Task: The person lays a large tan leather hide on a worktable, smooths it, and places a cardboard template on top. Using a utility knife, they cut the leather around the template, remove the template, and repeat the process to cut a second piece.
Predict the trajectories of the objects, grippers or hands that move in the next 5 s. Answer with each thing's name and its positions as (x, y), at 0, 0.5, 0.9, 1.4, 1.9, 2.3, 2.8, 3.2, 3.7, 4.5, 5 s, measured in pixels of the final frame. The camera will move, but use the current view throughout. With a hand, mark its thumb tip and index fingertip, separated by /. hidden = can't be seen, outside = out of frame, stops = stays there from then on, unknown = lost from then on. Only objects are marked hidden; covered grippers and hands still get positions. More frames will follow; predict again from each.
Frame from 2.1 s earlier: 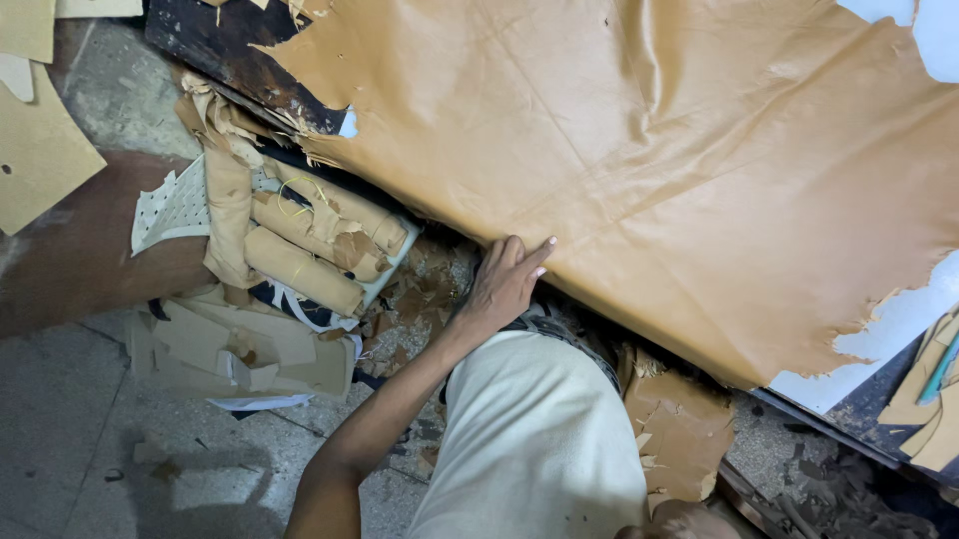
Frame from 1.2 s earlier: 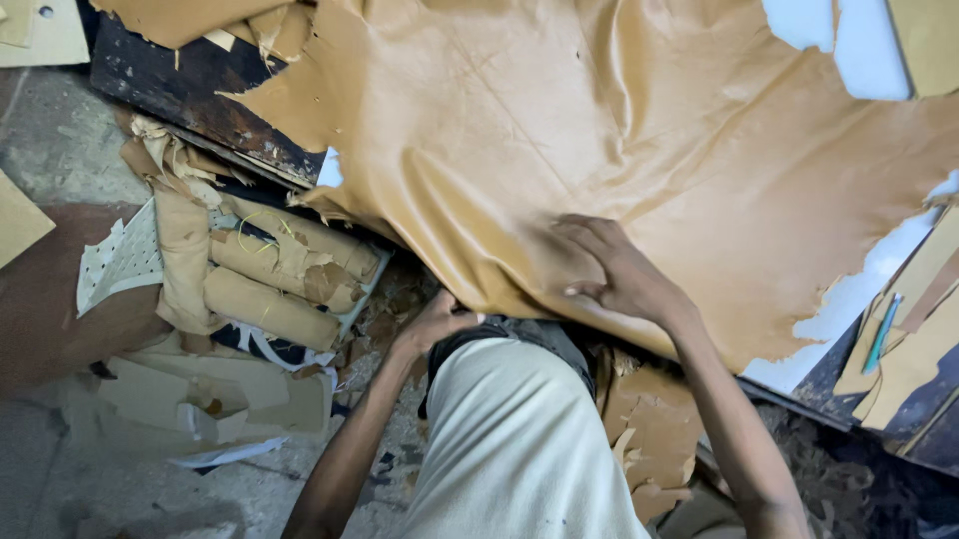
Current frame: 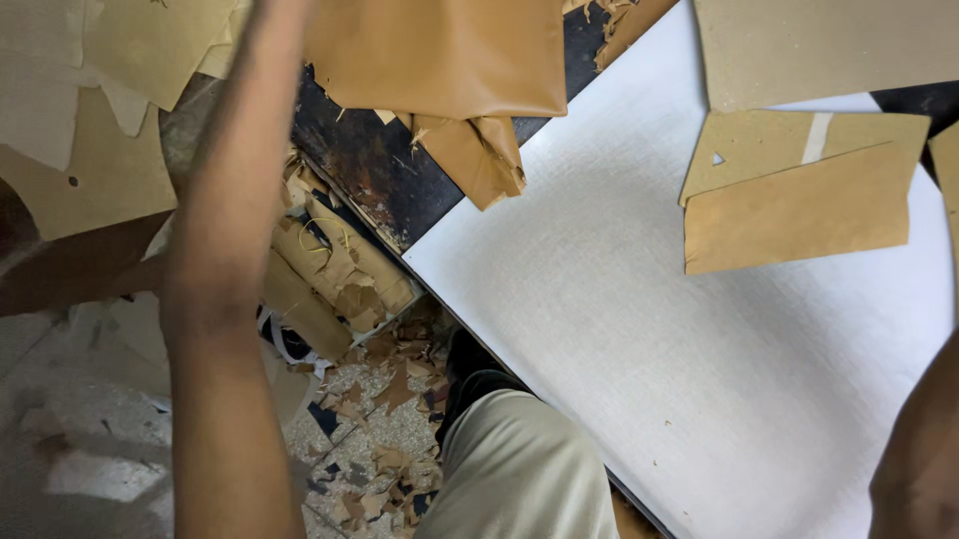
ragged tan leather hide with curved notch: (442, 54) (402, 13) outside outside outside (748, 456) (751, 410) (701, 385) (762, 412) (762, 479) (752, 449)
crumpled tan leather piece: (472, 154) (472, 154) (472, 154) (472, 154) (472, 154) (472, 154) (472, 154) outside (623, 220) (929, 65) outside
stack of small cardboard templates: (802, 187) (802, 187) (802, 187) (802, 187) (802, 187) (802, 187) (802, 187) (802, 187) (802, 187) (802, 187) (889, 224)
right hand: (871, 252)/(866, 241) (712, 434)/(720, 423) (676, 485)/(702, 456) outside unknown

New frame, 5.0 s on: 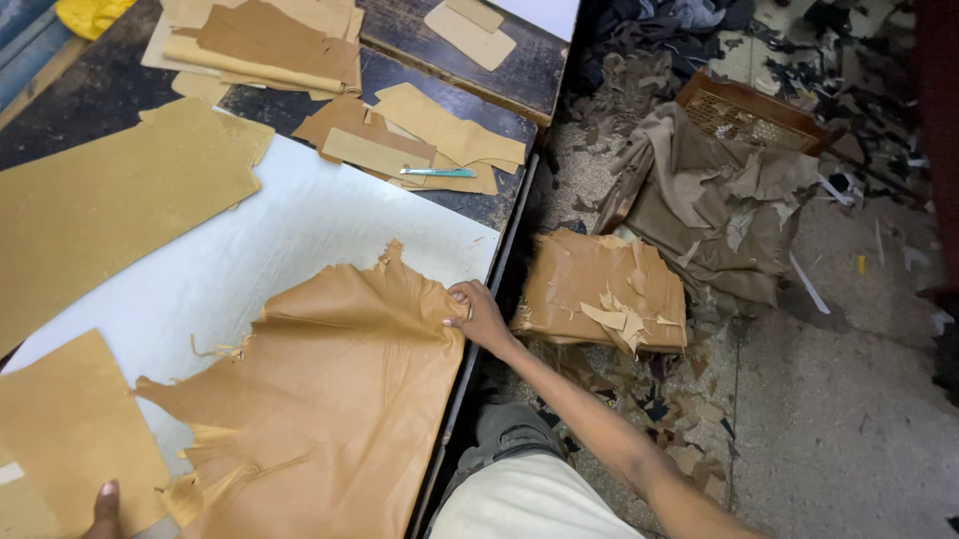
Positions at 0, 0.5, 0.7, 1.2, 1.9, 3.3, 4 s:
ragged tan leather hide with curved notch: (330, 404) (353, 413) (389, 372) (379, 356) (370, 347) (289, 417) (299, 422)
stack of small cardboard templates: outside (77, 455) (112, 422) outside outside hidden hidden
right hand: (445, 323)/(453, 291) (470, 319)/(475, 288) (476, 285)/(480, 256) (467, 276)/(473, 250) (460, 271)/(466, 260) (395, 275)/(381, 255) (463, 245)/(489, 249)

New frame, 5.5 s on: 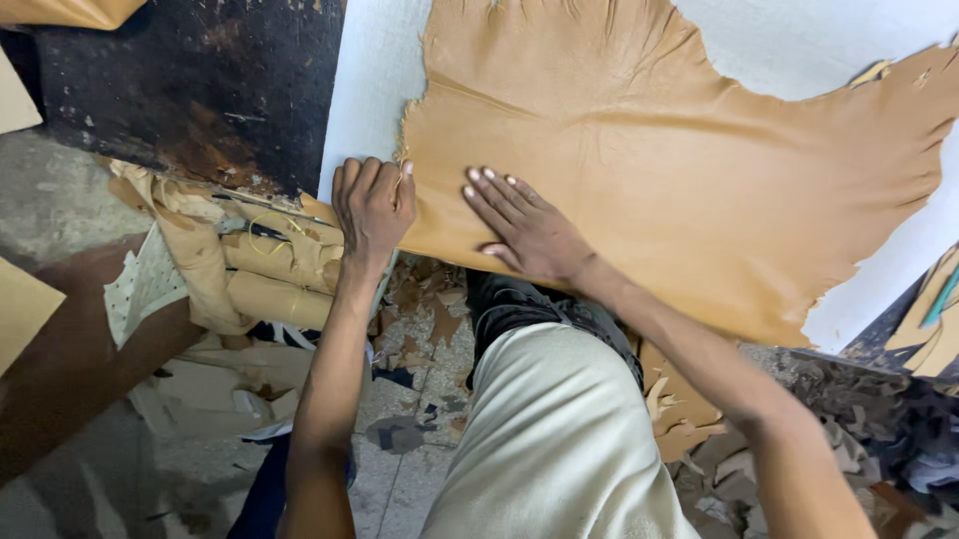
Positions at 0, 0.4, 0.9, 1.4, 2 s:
ragged tan leather hide with curved notch: (644, 180) (595, 173) (594, 154) (589, 163) (653, 214)
left hand: (409, 164)/(398, 182) (400, 170)/(391, 189) (397, 167)/(390, 182) (397, 169)/(388, 182) (403, 118)/(375, 91)
right hand: (483, 243)/(475, 183) (622, 58)/(604, 12) (515, 203)/(481, 169) (465, 77)/(457, 44) (534, 156)/(587, 99)

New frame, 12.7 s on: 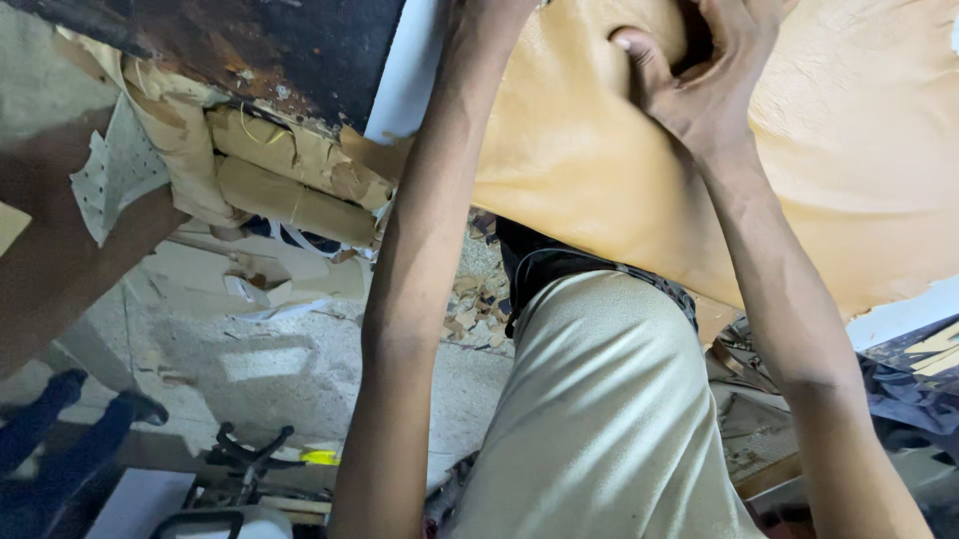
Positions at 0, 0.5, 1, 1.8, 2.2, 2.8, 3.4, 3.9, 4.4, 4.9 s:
ragged tan leather hide with curved notch: (704, 142) (748, 164) (785, 208) (807, 228) (838, 226) (842, 198) stops
large cardboard sleeve template: hidden hidden hidden hidden hidden outside outside (859, 232) (866, 221) (835, 172)
right hand: (628, 42)/outside (609, 100)/(657, 21) (673, 183)/(704, 125) (566, 120)/(602, 35) (958, 303)/outside outside outside outside (919, 366)/(950, 336) (905, 288)/(948, 285)

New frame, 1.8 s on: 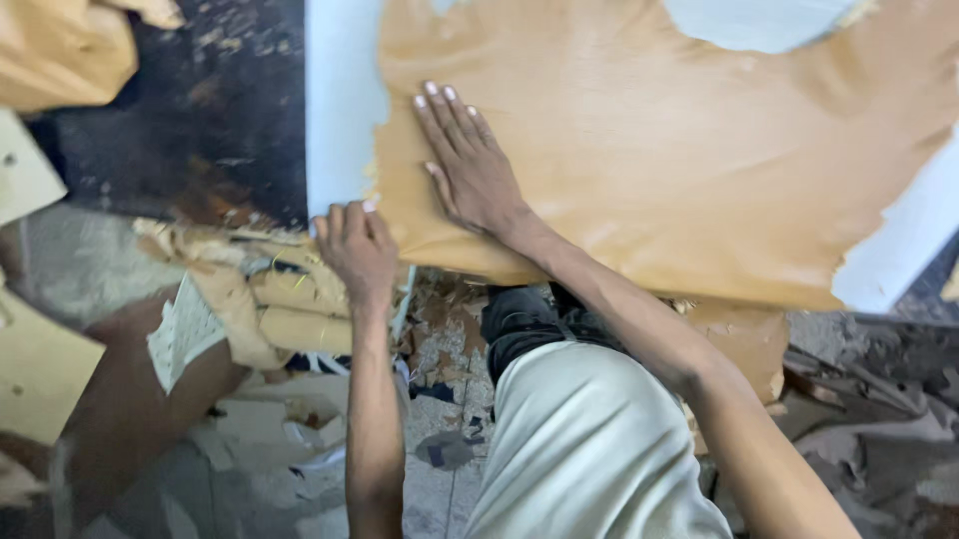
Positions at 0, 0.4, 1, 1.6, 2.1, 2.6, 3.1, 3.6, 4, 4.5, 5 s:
ragged tan leather hide with curved notch: (629, 157) (668, 153) (655, 132) stops
large cardboard sleeve template: hidden hidden outside outside (686, 150) (684, 140) (667, 126) (669, 136) (704, 136) (686, 135) (668, 148)
left hand: (368, 204)/(369, 207) (390, 179)/(385, 193) (607, 207)/(588, 161) (599, 197)/(595, 157) (505, 271)/(527, 240) (469, 160)/(438, 102) (485, 171)/(448, 125) (481, 145)/(437, 93) (486, 147)/(451, 92) (461, 138)/(426, 85) (452, 141)/(426, 86)
right hand: (434, 159)/(428, 100) (861, 184)/(932, 155) outside outside (913, 130)/(857, 75) (859, 248)/(872, 213) (835, 200)/(868, 182) (835, 233)/(861, 223) (854, 258)/(886, 239) (833, 217)/(853, 205) (817, 242)/(830, 235)

